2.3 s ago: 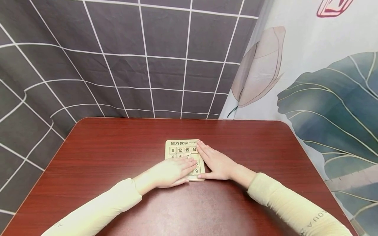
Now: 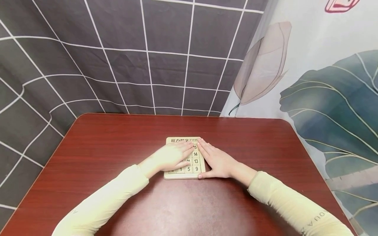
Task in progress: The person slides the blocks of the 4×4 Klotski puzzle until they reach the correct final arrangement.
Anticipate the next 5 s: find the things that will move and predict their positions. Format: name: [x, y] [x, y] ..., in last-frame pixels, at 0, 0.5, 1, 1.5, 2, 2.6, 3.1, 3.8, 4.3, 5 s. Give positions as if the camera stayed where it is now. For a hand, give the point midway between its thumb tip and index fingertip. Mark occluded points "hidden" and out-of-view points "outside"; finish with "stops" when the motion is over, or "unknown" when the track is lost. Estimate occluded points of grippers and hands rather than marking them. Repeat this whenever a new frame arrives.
left hand: [193, 156] [181, 155] [188, 156] [174, 155] [176, 157] [173, 163] [174, 159] [173, 171] [172, 163] [172, 181]

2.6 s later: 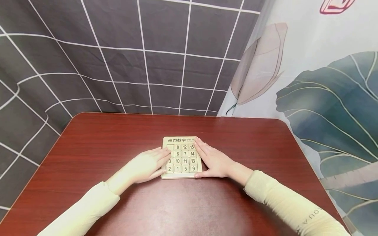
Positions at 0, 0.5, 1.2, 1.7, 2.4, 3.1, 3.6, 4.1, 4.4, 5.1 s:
number 2 tile: [169, 168] [169, 168] [169, 168] [169, 168] [169, 168] [170, 161] stops
left hand: [170, 163] [171, 158] [170, 170] [169, 163] [169, 180] [174, 178] [169, 179] [176, 179] [184, 180] [179, 179]

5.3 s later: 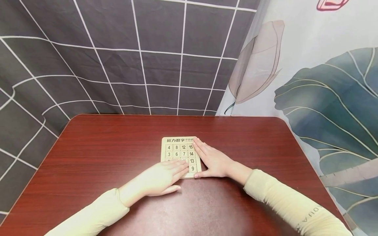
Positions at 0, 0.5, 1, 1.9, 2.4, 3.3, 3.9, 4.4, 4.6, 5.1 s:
number 13 tile: [192, 161] [192, 161] [192, 161] [193, 169] stops
number 9 tile: [193, 168] [188, 169] hidden hidden [184, 169] stops
left hand: [187, 180] [187, 180] [186, 176] [190, 179] [192, 163] [192, 158] [192, 161] [185, 156] [184, 156] [190, 157]

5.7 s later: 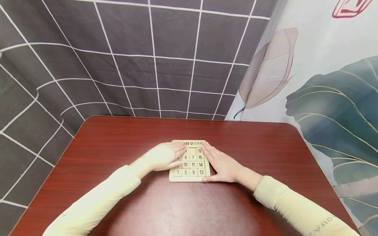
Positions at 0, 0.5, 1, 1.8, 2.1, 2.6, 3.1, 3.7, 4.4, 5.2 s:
number 8 tile: [185, 150] [191, 150] stops
number 1 tile: [178, 172] [178, 172] [178, 172] [178, 172] [178, 172] [178, 172] [178, 172] [178, 172] [178, 172] [178, 165]
left hand: [187, 157] [190, 159] [185, 160] [181, 160] [186, 160] [177, 166] [177, 159] [176, 172] stops

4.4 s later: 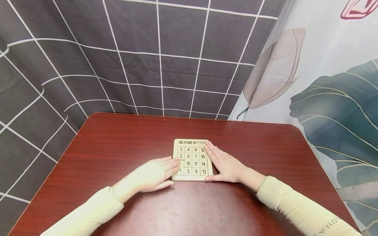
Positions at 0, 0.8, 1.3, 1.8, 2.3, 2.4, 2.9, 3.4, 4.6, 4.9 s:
number 1 tile: [180, 171] [181, 164] [181, 163] [181, 163] [181, 163] [181, 163] [181, 163] hidden hidden hidden
number 5 tile: [188, 171] [188, 171] [188, 171] [180, 171] hidden hidden hidden hidden hidden hidden
left hand: [179, 175] [178, 172] [186, 182] [179, 183] [189, 184] [192, 184] [188, 182] [198, 181] [202, 176] [203, 176]

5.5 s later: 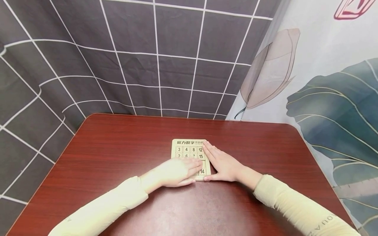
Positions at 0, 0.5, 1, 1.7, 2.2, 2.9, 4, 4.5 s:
left hand: [201, 174] [201, 166] [201, 171] [200, 161] [197, 162] [200, 159] [191, 158] [183, 157]

